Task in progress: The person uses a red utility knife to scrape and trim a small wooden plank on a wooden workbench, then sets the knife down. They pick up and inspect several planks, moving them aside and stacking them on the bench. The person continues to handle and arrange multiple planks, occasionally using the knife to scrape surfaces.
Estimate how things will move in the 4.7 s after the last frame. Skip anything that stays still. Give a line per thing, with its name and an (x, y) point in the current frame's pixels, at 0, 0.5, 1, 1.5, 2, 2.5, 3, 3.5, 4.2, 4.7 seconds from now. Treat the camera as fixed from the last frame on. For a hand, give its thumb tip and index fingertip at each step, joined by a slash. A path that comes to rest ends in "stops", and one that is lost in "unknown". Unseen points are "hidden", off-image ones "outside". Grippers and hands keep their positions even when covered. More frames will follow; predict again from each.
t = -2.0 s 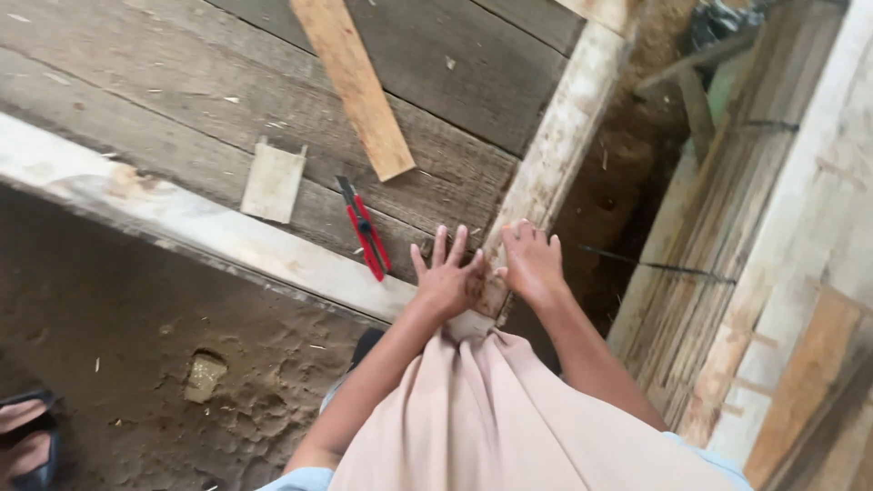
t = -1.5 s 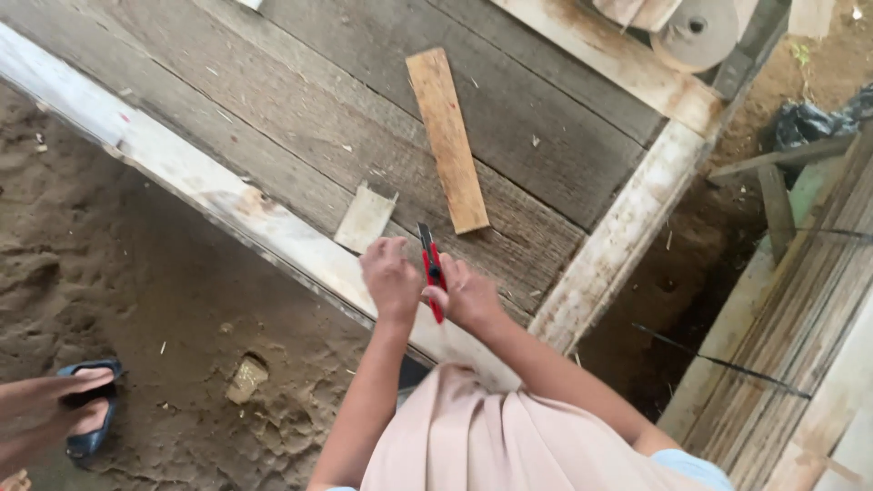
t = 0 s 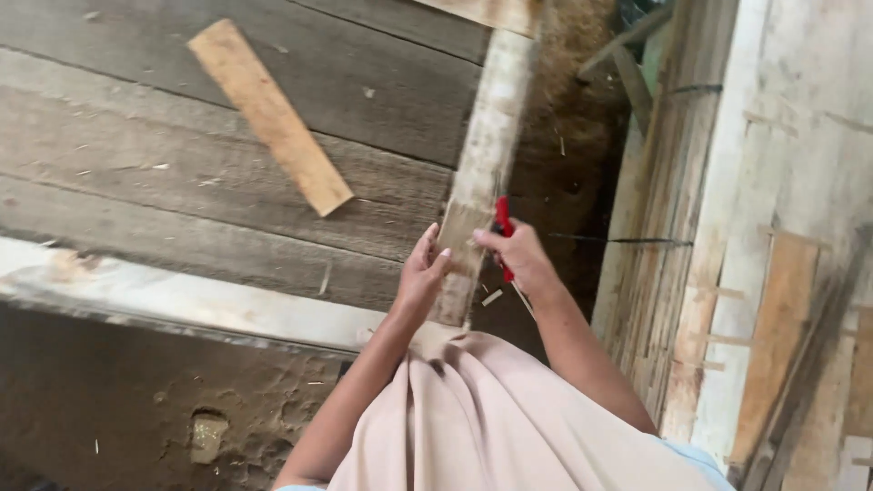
red utility knife: (505, 235) (575, 217) (408, 244) (284, 250) (192, 210) (27, 98) outside outside outside outside
small pale veneer scrap: (462, 237) (512, 222) hidden hidden hidden hidden hidden hidden hidden hidden
left hand: (447, 253)/(436, 226) (543, 291)/(539, 269) (423, 289)/(425, 277) (249, 331)/(255, 313) (149, 273)/(162, 256) outside outside outside outside outside
right hand: (471, 236)/(488, 236) (555, 221)/(563, 228) (394, 259)/(401, 255) (266, 266)/(270, 246) (175, 223)/(173, 217) outside outside outside outside outside

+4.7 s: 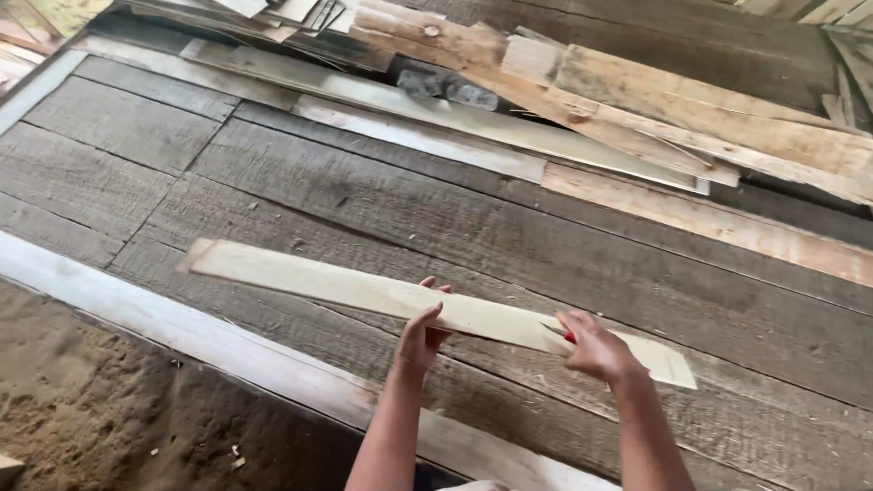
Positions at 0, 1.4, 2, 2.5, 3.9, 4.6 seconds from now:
red utility knife: (569, 337) (413, 213) (463, 146) (465, 142) (473, 149) (477, 141)
long pale veneer strips: (439, 308) (384, 183) (445, 139) (442, 132) (448, 126) (444, 113)
left hand: (441, 304)/(430, 281) (346, 157)/(346, 163) (365, 101)/(363, 110) (366, 95)/(364, 103) (390, 98)/(385, 83) (398, 107)/(383, 83)
right hand: (572, 366)/(558, 318) (426, 188)/(426, 195) (473, 127)/(477, 133) (475, 124)/(478, 130) (483, 129)/(482, 138) (483, 122)/(476, 131)

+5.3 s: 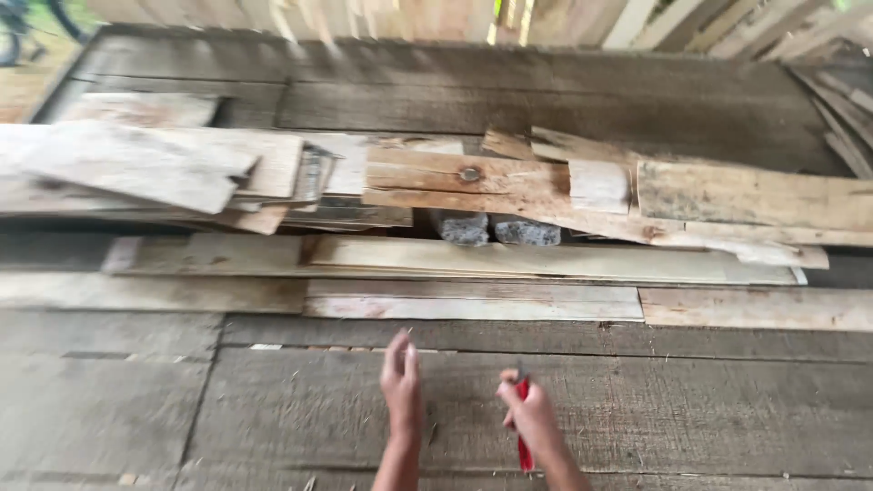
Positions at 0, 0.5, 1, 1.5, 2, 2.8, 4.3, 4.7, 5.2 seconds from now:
red utility knife: (522, 416) outside outside outside outside hidden (3, 208) (58, 206) (113, 216)
stack of short veneer sheets: (218, 172) (218, 172) (218, 172) (218, 172) (218, 172) (218, 172) (162, 172) (157, 179) (146, 184)
short dark-stained veneer sheet: (136, 166) (136, 166) (136, 166) (136, 166) (136, 166) (136, 166) (114, 155) (126, 160) (130, 165)
left hand: (411, 350)/(408, 336) outside outside outside outside outside outside outside outside
right hand: (502, 387)/(499, 380) outside outside outside outside outside (9, 153)/(72, 192) (62, 164)/(122, 192) (105, 191)/(133, 201)

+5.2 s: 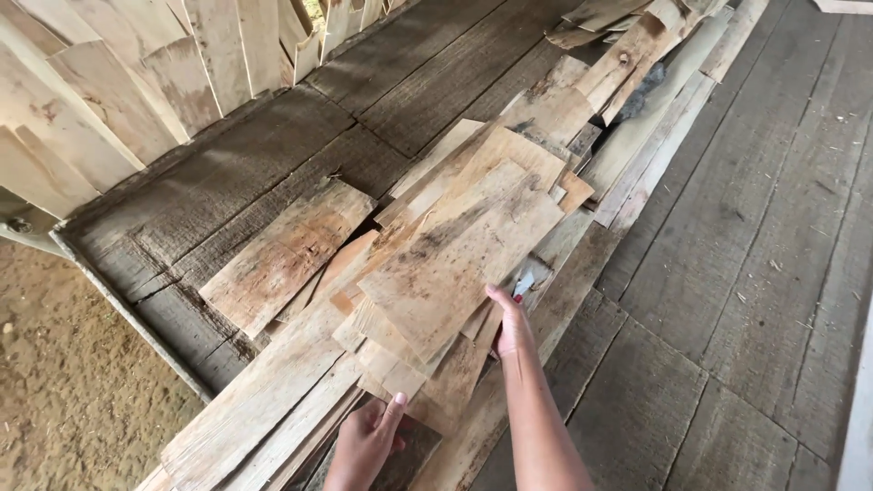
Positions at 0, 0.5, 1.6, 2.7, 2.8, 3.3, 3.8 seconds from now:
red utility knife: (516, 297) (610, 335) (483, 320) (412, 365) (401, 382) (466, 390) (453, 392)
stack of short veneer sheets: (457, 273) (561, 293) (623, 356) stops
bundle of long knotty veneer sheets: (284, 379) (284, 379) (405, 269) (330, 290) (317, 302) (333, 339) (349, 333)
short dark-stained veneer sheet: (461, 259) (560, 289) (627, 344) stops
left hand: (405, 399)/(380, 432) (437, 380)/(416, 354) (412, 372)/(392, 296) (306, 460)/(324, 469) (268, 463)/(284, 422) (287, 477)/(293, 447) (291, 465)/(302, 445)
right hand: (488, 289)/(485, 285) (582, 335)/(579, 318) (461, 274)/(475, 283) (381, 329)/(399, 335) (370, 346)/(387, 348) (453, 356)/(460, 350) (445, 343)/(447, 344)

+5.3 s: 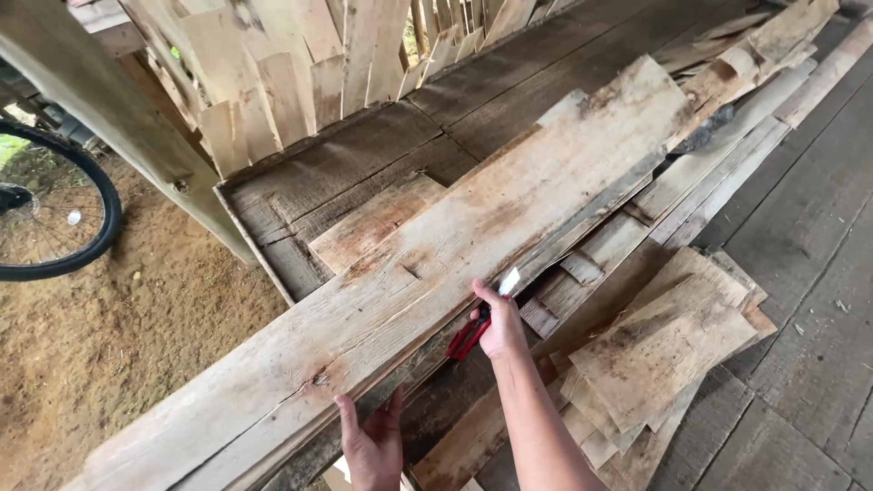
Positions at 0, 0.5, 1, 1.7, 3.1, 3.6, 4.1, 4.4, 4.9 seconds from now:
red utility knife: (480, 318) (489, 439) outside outside outside outside outside (802, 316) (723, 290)
bundle of long knotty veneer sheets: (396, 297) (386, 350) (491, 424) outside (749, 324) (800, 288) (846, 257) (861, 252) (861, 252)
left hand: (337, 400)/(346, 388) outside outside outside outside outside (803, 428)/(785, 437) outside/(826, 375) (744, 376)/(708, 381)
right hand: (475, 282)/(467, 280) (480, 401)/(480, 405) outside outside outside outside outside (799, 325)/(781, 310) (719, 303)/(707, 281)

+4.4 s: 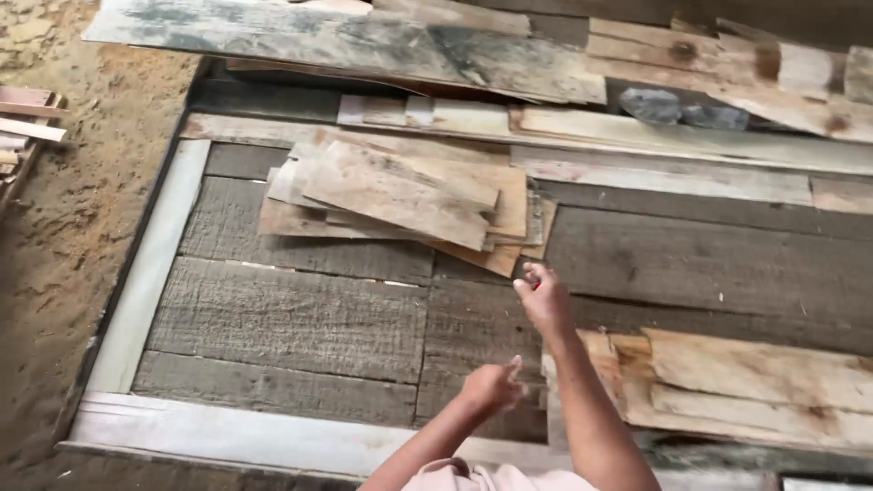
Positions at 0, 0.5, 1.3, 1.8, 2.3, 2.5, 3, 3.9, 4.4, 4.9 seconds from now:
red utility knife: (533, 282) (485, 196) (461, 167) (440, 163) (474, 186) (477, 188) (511, 184) (470, 246) (476, 341) (473, 312)
stack of short veneer sheets: (406, 200) (406, 200) (403, 201) (391, 223) (418, 295) stops
short dark-stained veneer sheet: (398, 195) (398, 195) (399, 197) (393, 215) (409, 294) (409, 294) (409, 294) (409, 294) (423, 296) (343, 307)
left hand: (519, 388)/(519, 358) (416, 248)/(411, 252) (416, 207)/(409, 221) (408, 220)/(410, 221) unknown
right hand: (519, 282)/(525, 267) (469, 202)/(482, 181) (423, 165)/(440, 154) (417, 173)/(434, 161) (451, 177)/(459, 169) (454, 175)/(461, 173) (497, 179)/(503, 172) (431, 245)/(440, 229) (437, 348)/(442, 301) (461, 315)/(465, 312)

